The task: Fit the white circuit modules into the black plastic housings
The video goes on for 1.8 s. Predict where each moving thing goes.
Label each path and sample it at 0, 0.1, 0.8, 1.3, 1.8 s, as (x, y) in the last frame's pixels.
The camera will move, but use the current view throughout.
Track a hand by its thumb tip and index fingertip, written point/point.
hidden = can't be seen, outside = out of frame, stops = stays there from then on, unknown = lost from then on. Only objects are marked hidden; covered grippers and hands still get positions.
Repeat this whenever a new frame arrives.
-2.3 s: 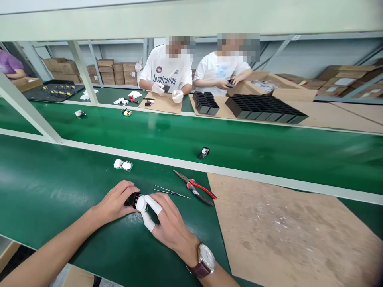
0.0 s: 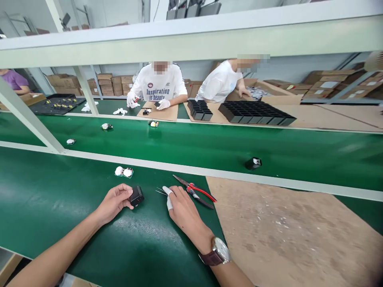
black plastic housing: (136, 196) (138, 196) (117, 148) (123, 146) (123, 146)
metal tweezers: (164, 193) (167, 190) (180, 197) stops
white circuit module: (71, 142) (71, 142) (71, 142) (88, 144) (95, 144)
left hand: (133, 190)/(132, 194) (133, 188)/(131, 193) (119, 148)/(116, 149) (99, 144)/(95, 139) (99, 148)/(94, 142)
right hand: (175, 199)/(163, 191) (177, 199)/(166, 190) (167, 201)/(157, 196) (164, 213)/(150, 205) (162, 207)/(148, 201)

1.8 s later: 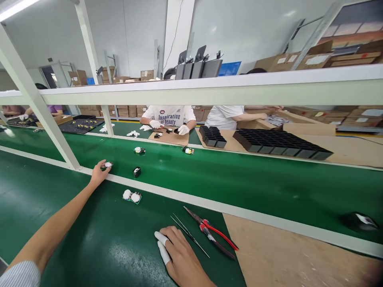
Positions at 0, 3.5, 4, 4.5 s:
white circuit module: (108, 165) (138, 216) stops
bunch of black plastic housings: hidden outside outside (20, 225)
left hand: (111, 167)/(107, 161) outside outside (21, 245)/(27, 237)

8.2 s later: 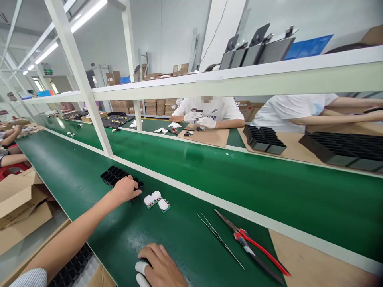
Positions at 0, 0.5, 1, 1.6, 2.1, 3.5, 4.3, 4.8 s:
white circuit module: (163, 205) (163, 205) (163, 205) (187, 234) (183, 235) stops
black plastic housing: hidden hidden (131, 197) (163, 219) (172, 221) (175, 227) (175, 227) (176, 230)
left hand: (139, 189)/(138, 189) (109, 166)/(108, 164) (134, 203)/(134, 203) (166, 227)/(174, 216) (173, 234)/(178, 209) (173, 233)/(183, 214) (175, 234)/(184, 215) (176, 239)/(185, 218)
right hand: (139, 268)/(144, 271) (138, 265)/(143, 270) (152, 254)/(146, 245) (202, 246)/(182, 222) (190, 242)/(188, 225) (192, 242)/(185, 227) (192, 244)/(186, 229) (191, 245)/(187, 232)

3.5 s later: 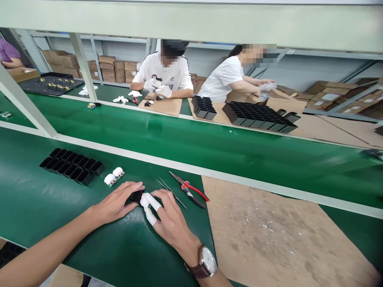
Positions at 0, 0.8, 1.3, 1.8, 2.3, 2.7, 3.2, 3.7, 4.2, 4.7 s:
metal tweezers: (171, 193) (171, 193) (171, 193) (171, 193) (169, 190) (158, 199) (156, 198) (155, 201) (159, 199) (159, 198)
left hand: (136, 202)/(143, 184) (137, 203)/(144, 185) (138, 207)/(145, 187) (134, 207)/(143, 187) (136, 206)/(140, 191) (137, 205)/(141, 188) (137, 205)/(141, 188) (138, 205)/(144, 192) stops
right hand: (151, 205)/(145, 196) (151, 206)/(146, 197) (150, 208)/(147, 199) (147, 208)/(140, 202) (169, 194)/(165, 183) (165, 204)/(157, 203) (165, 205)/(157, 208) (164, 207)/(157, 211) (167, 202)/(159, 203) (166, 205)/(159, 209)

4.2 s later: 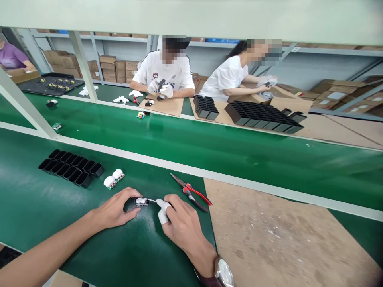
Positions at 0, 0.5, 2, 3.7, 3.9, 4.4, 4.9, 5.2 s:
metal tweezers: (159, 203) (159, 202) (164, 194) (176, 197) stops
white circuit module: (141, 201) (143, 201) (151, 207) (211, 156) stops
black plastic housing: (139, 204) (140, 204) (148, 209) (205, 159) stops
white circuit module: (25, 118) (25, 118) (25, 118) hidden hidden (141, 208) (133, 212) (146, 211)
white circuit module: (57, 127) (57, 127) (57, 127) (113, 136) (125, 140) (143, 170) stops
white circuit module: (109, 182) (109, 182) (109, 182) (109, 182) (109, 182) (109, 182) (127, 182) (141, 181)
white circuit module: (118, 175) (118, 175) (118, 175) (118, 175) (118, 175) (118, 175) (129, 170) (132, 170)
left hand: (137, 207)/(142, 197) (138, 208)/(141, 195) (136, 209)/(144, 208) (116, 134)/(113, 132) (129, 145)/(125, 142) (140, 202)/(142, 198) (120, 185)/(124, 173) (101, 177)/(100, 166)
right hand: (167, 206)/(159, 207) (167, 209)/(160, 213) (169, 199)/(161, 192) (157, 207)/(152, 201) (159, 206)/(153, 203) (161, 205)/(154, 200) (134, 223)/(130, 210) (144, 212)/(145, 204)

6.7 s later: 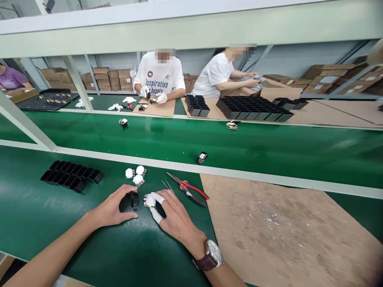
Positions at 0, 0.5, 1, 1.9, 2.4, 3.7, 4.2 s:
metal tweezers: (172, 192) (172, 192) (172, 192) (172, 192) (156, 203) (164, 196) (167, 196)
black plastic housing: (134, 201) (134, 203) (135, 204) (137, 207) stops
white circuit module: (150, 201) (143, 205) (143, 206) (138, 204) (139, 203) (142, 206) (142, 204)
left hand: (135, 213)/(137, 189) (133, 209)/(138, 189) (136, 211)/(141, 192) (134, 213)/(139, 188) (137, 210)/(140, 188) (137, 213)/(142, 203) (137, 211)/(142, 212)
right hand: (156, 205)/(148, 194) (152, 211)/(144, 197) (151, 212)/(142, 200) (150, 205)/(146, 196) (162, 206)/(155, 207) (170, 201)/(161, 195) (160, 209)/(146, 204)

